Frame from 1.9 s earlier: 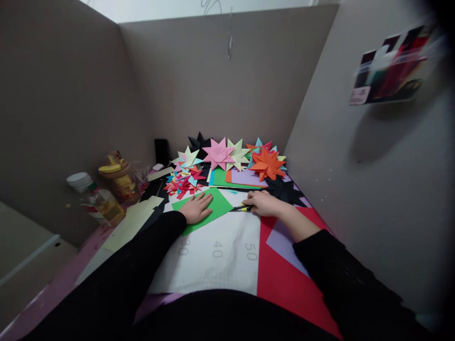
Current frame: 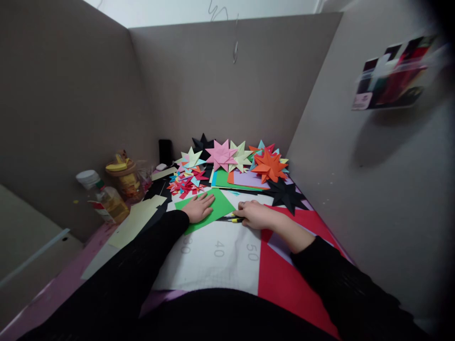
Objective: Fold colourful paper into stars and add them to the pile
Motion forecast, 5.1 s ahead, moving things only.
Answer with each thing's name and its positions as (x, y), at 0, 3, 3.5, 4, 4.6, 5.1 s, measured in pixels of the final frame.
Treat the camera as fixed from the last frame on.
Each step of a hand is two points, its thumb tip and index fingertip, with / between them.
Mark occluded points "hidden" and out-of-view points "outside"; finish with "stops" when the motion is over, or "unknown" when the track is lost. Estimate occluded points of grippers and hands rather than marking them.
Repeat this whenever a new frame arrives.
green paper sheet: (209, 207) (199, 206) (205, 207) (202, 206) (208, 199) (206, 198)
yellow and black utility knife: (232, 219) (261, 202) stops
left hand: (213, 208)/(216, 198) (230, 238)/(229, 219) (203, 231)/(201, 220) (205, 228)/(202, 222) (194, 207)/(191, 206) (200, 213)/(198, 201)

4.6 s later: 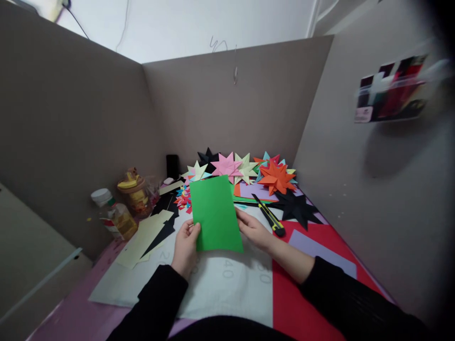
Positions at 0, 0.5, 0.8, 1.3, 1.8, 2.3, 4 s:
green paper sheet: (215, 214) (213, 213) (212, 216) (223, 209) (237, 196) (230, 207) (221, 226)
green paper half sheet: hidden hidden hidden (202, 217) (167, 216) (161, 226) (161, 226)
left hand: (201, 223)/(199, 221) (208, 229)/(205, 216) (223, 239)/(222, 227) (200, 224)/(202, 224) (153, 219)/(149, 203) (174, 244)/(177, 233) (174, 203)/(176, 202)
right hand: (236, 219)/(226, 205) (229, 230)/(224, 207) (225, 242)/(221, 211) (238, 214)/(235, 209) (251, 205)/(249, 204) (245, 215)/(242, 205) (237, 227)/(234, 220)

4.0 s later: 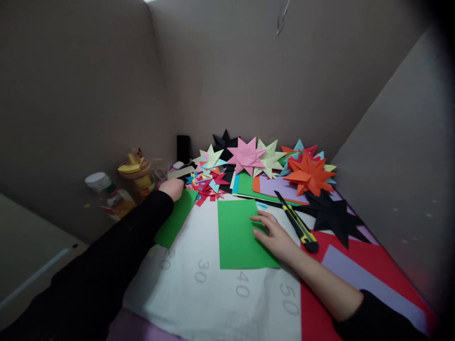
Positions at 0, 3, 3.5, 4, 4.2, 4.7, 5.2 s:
white earbud case: (178, 165) (250, 253) (252, 250) (252, 250) (249, 251) (252, 250) (239, 231)
white earbud: hidden hidden hidden (301, 296) (265, 253) hidden hidden
left hand: (182, 192)/(184, 191) (251, 256)/(247, 222) (250, 257)/(246, 223) (254, 257)/(250, 227) (255, 257)/(251, 228) (255, 255)/(251, 231) (242, 235)/(234, 218)

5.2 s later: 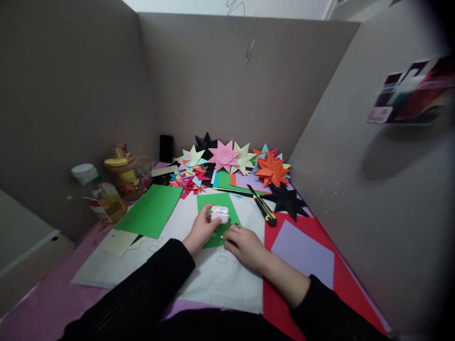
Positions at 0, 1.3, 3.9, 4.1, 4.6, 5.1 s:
green paper half sheet: (150, 210) (150, 210) (150, 210) (149, 213) (138, 202) (142, 207)
white earbud case: (220, 214) (226, 217) (95, 233) stops
black paper strip: (136, 239) (136, 239) hidden hidden (157, 212) (151, 222)
left hand: (222, 218)/(216, 206) (225, 222)/(224, 208) (143, 240)/(140, 227) (150, 240)/(140, 232) (129, 226)/(127, 243) (125, 235)/(130, 226)
right hand: (226, 243)/(223, 242) (241, 223)/(233, 214) (188, 272)/(182, 268) (173, 237)/(169, 233) (165, 215)/(159, 208) (170, 207)/(164, 196)

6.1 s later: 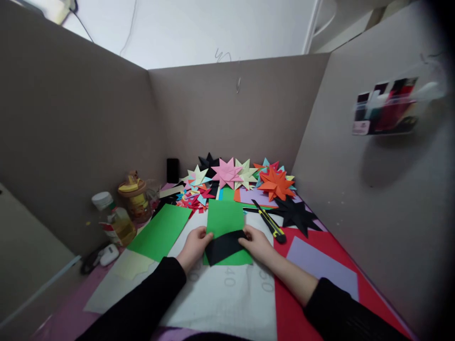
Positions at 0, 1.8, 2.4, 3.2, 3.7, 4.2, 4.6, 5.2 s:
green paper sheet: (227, 224) (225, 220) (221, 206) (225, 214) (220, 207) (221, 208) (224, 209) (214, 209)
black paper strip: (226, 246) (225, 237) (223, 232) (224, 235) (221, 234) (224, 235) (224, 238) (219, 240)
left hand: (215, 233)/(213, 234) (208, 233)/(201, 241) (205, 229)/(200, 237) (206, 229)/(202, 240) (205, 226)/(200, 235) (207, 227)/(202, 235) (208, 229)/(205, 235) (209, 233)/(211, 228)
right hand: (241, 240)/(244, 239) (241, 227)/(246, 231) (241, 225)/(243, 227) (241, 225)/(246, 233) (241, 228)/(240, 227) (242, 226)/(245, 232) (239, 231)/(240, 230) (241, 233)/(234, 225)

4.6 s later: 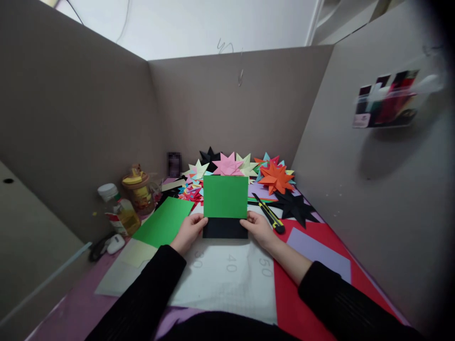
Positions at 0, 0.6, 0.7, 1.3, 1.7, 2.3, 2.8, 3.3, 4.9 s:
green paper sheet: (225, 201) (216, 201) (217, 201) (224, 201) (224, 200) (223, 197) (224, 199) (224, 203) (219, 201)
black paper strip: (225, 228) (221, 230) (222, 230) (224, 226) (221, 227) (225, 212) (225, 203) (224, 206) (223, 210)
left hand: (211, 219)/(207, 225) (212, 223)/(213, 218) (213, 224)/(215, 220) (211, 220)/(208, 204) (214, 230)/(219, 222) (214, 221)/(214, 221) (216, 219)/(206, 223) (217, 220)/(212, 213) (207, 217)/(206, 218)

